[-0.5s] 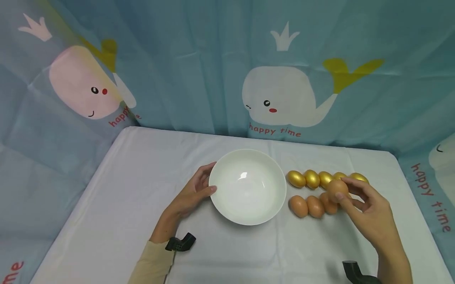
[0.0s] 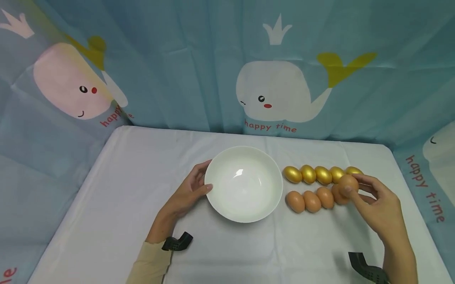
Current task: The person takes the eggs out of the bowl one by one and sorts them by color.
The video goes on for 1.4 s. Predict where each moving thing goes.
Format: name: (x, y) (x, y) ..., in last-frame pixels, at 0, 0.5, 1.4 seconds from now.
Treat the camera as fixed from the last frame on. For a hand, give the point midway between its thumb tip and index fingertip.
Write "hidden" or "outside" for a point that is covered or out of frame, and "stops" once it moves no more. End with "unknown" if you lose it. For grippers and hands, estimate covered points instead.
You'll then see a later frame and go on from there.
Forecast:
brown egg: (348, 186) (360, 188) (358, 196)
right hand: (349, 181) (360, 184) (357, 192)

